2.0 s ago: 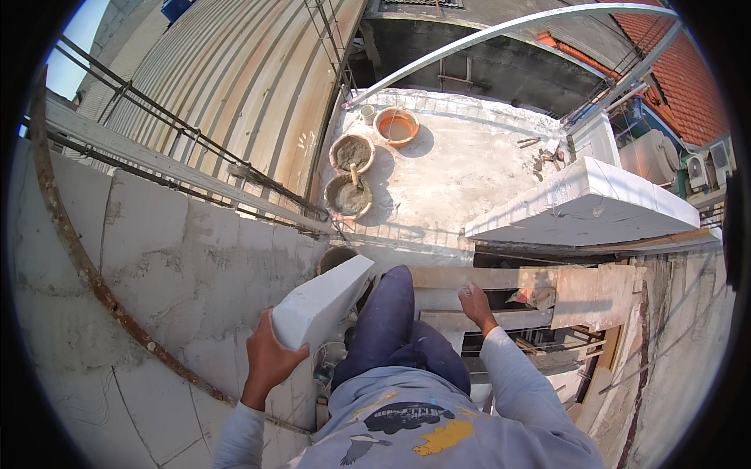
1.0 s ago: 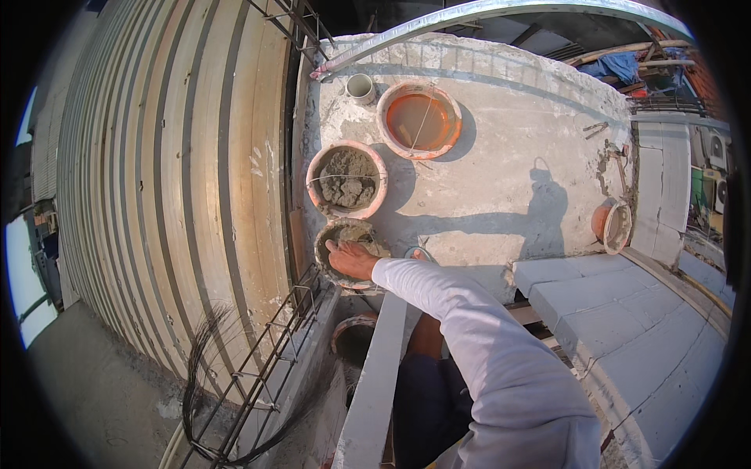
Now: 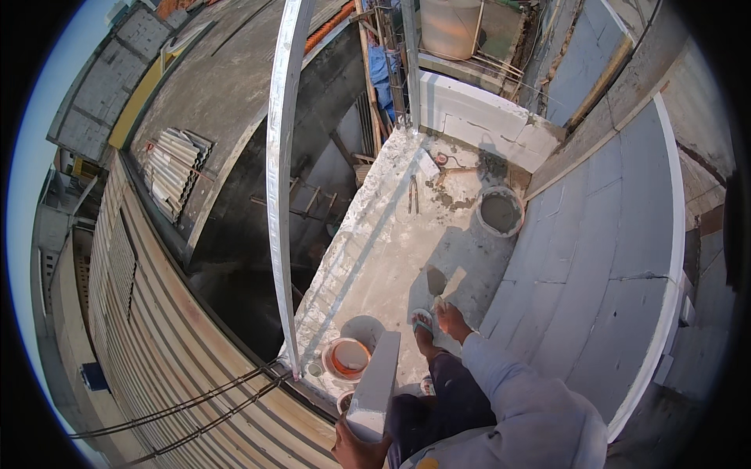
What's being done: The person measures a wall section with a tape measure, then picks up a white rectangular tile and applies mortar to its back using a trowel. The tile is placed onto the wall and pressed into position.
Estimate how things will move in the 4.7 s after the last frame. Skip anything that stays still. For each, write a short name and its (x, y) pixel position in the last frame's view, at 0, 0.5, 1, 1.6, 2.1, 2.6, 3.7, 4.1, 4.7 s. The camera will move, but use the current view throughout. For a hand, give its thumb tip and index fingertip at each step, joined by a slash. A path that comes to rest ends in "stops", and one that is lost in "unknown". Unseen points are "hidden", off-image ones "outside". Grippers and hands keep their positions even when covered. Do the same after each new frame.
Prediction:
white rectangular block: (418, 367) (417, 224) (432, 192) (447, 182) (443, 189) (444, 186) (431, 184) (429, 185) (423, 188)
wooden-handled trowel: (438, 287) (480, 223) (496, 194) (553, 90) (556, 90) (552, 103) (535, 86) (524, 79) (511, 194)
right hand: (435, 309)/(441, 308) (460, 272)/(471, 266) (477, 234)/(480, 237) (553, 141)/(547, 141) (548, 143)/(542, 141) (543, 153)/(536, 153) (529, 135)/(534, 137) (525, 130)/(524, 139) (505, 228)/(511, 230)

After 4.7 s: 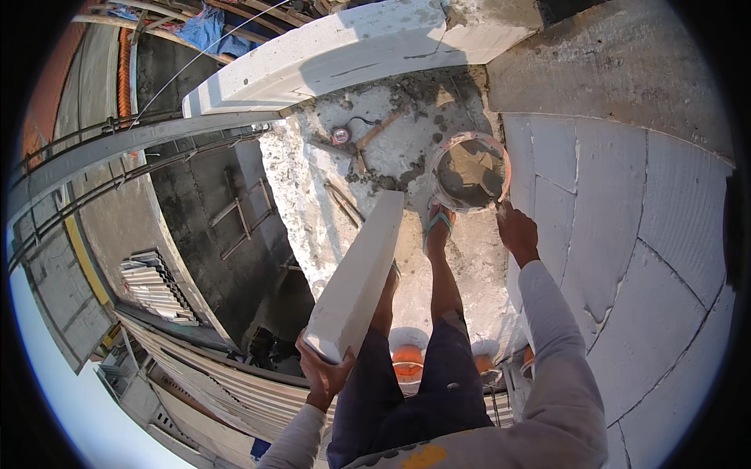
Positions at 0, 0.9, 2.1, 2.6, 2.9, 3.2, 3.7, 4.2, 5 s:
white rectangular block: (354, 276) (335, 277) (326, 282) (324, 285) (327, 285) (326, 284) (325, 284) (321, 286) (325, 291)
wooden-handled trowel: (493, 190) (457, 207) (365, 250) (375, 261) (411, 231) (377, 264) (397, 241) (372, 245) (411, 216)
left hand: (350, 350)/(308, 329) (290, 355)/(262, 328) (289, 341)/(260, 314) (292, 340)/(264, 316) (300, 342)/(268, 321) (305, 343)/(275, 321) (297, 347)/(265, 324) (300, 343)/(267, 323) (295, 355)/(264, 331)
right hand: (497, 215)/(506, 207) (476, 228)/(480, 227) (403, 280)/(396, 264) (403, 288)/(396, 270) (403, 267)/(413, 255) (381, 305)/(385, 291) (395, 270)/(403, 260) (388, 268)/(387, 275) (439, 241)/(431, 225)

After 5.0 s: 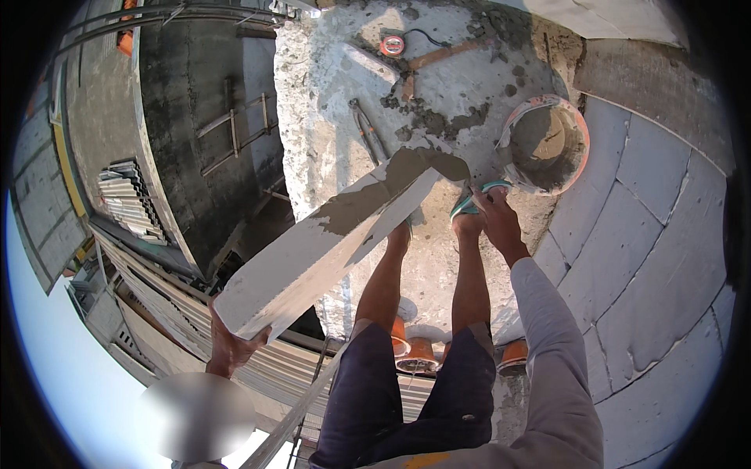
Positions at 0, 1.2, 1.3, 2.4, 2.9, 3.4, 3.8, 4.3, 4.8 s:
white rectangular block: (325, 246) (333, 251) (333, 253) (341, 257) (339, 266) (336, 260) (336, 260) (335, 257) (339, 253)
wooden-handled trowel: (453, 171) (428, 208) (434, 220) (404, 222) (409, 232) (358, 325) (404, 212) (441, 223) (423, 239)
left hand: (269, 330)/(230, 294) (283, 336)/(243, 302) (284, 336)/(243, 302) (302, 340)/(254, 301) (314, 344)/(264, 306) (330, 340)/(275, 298) (325, 335)/(270, 296) (309, 338)/(255, 295) (300, 338)/(251, 302)
right hand: (480, 212)/(477, 189) (457, 260)/(457, 233) (462, 268)/(463, 241) (454, 260)/(454, 241) (453, 290)/(456, 264) (420, 398)/(416, 373) (425, 295)/(436, 266) (472, 263)/(472, 242) (451, 280)/(455, 259)

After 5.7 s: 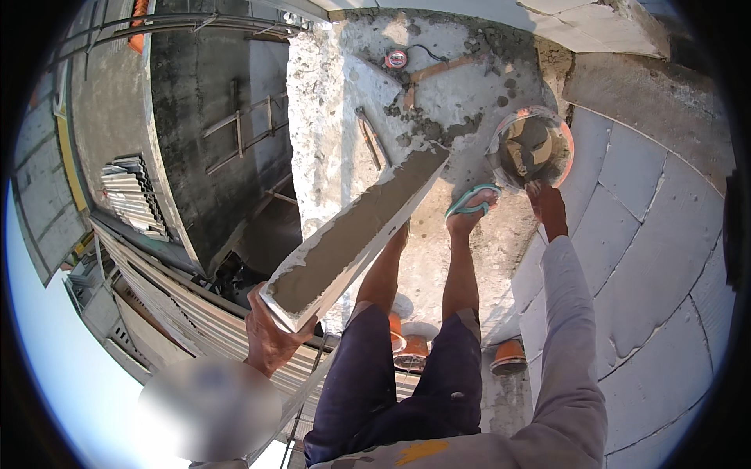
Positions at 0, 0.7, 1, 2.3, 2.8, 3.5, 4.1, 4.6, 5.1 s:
white rectangular block: (354, 238) (350, 243) (351, 251) (362, 240) (356, 238) (362, 238) (356, 354) outside hidden
wooden-handled trowel: (526, 162) (436, 206) (441, 178) (511, 165) (443, 169) (471, 200) (529, 175) stops
left hand: (314, 320)/(272, 283) (316, 324)/(276, 288) (323, 323)/(281, 289) (327, 322)/(285, 291) (319, 331)/(276, 299) (326, 329)/(287, 300) (320, 412)/(264, 384) outside unknown
right hand: (527, 188)/(535, 186) (464, 242)/(466, 223) (468, 217)/(470, 197) (510, 213)/(520, 198) (453, 213)/(461, 196) (480, 243)/(488, 229) (412, 322)/(441, 286) (474, 394)/(498, 401) unknown

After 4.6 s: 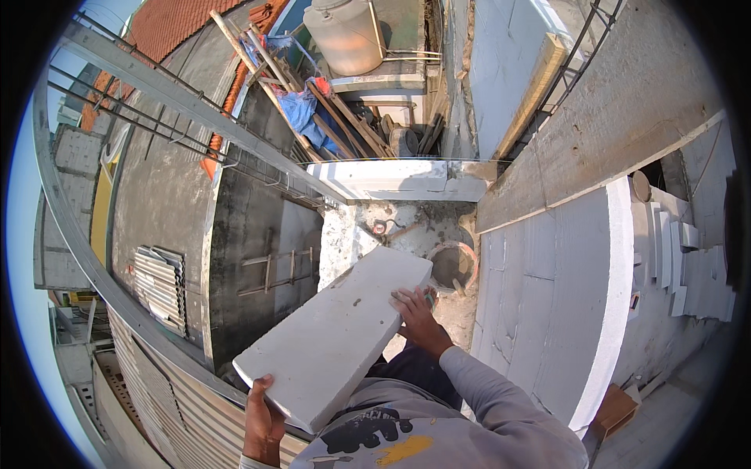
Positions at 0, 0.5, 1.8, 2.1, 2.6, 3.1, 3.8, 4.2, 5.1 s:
white rectangular block: (334, 334) (344, 294) (394, 138) (405, 148) (418, 157) (420, 168) (423, 170) (424, 172) (427, 159)
left hand: (269, 380)/(274, 366) (247, 358)/(269, 333) (304, 124)/(315, 129) (318, 136)/(325, 141) (334, 138)/(342, 143) (337, 155)/(347, 159) (342, 163)/(351, 167) (343, 165)/(353, 169) (348, 157)/(353, 164)
right hand: (394, 327)/(392, 303) (432, 272)/(409, 242) (426, 151)/(420, 123) (432, 162)/(427, 136) (440, 166)/(435, 144) (443, 166)/(438, 148) (445, 159)/(443, 152) (448, 161)/(444, 153) (467, 155)/(473, 148)

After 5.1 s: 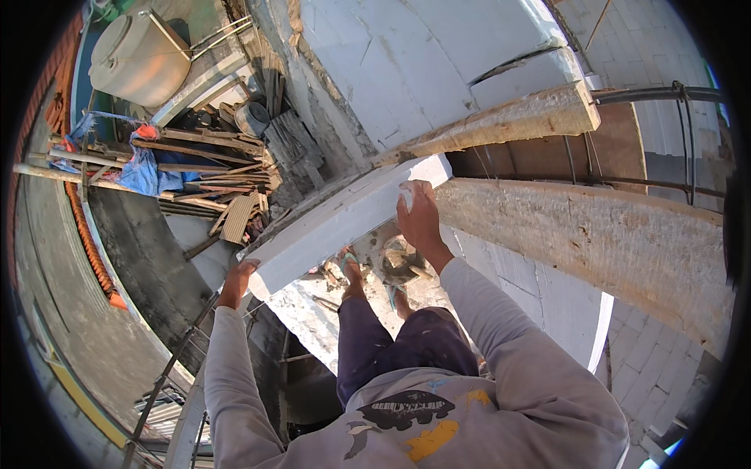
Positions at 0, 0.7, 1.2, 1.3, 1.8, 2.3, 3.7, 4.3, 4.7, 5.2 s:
white rectangular block: (345, 220) (334, 230) (327, 236) stops
left hand: (253, 262)/(260, 260) (305, 268)/(292, 245) (307, 275)/(297, 251) (308, 275)/(298, 252) (308, 279)/(306, 273) stops
right hand: (397, 201)/(400, 187) (465, 172)/(465, 167) (474, 167)/(476, 163) (473, 167)/(475, 163) (474, 170)/(475, 164) (473, 163)/(475, 160) (476, 164)/(480, 160) (475, 167)/(476, 162) (473, 167)/(477, 161) (471, 163)/(476, 158)

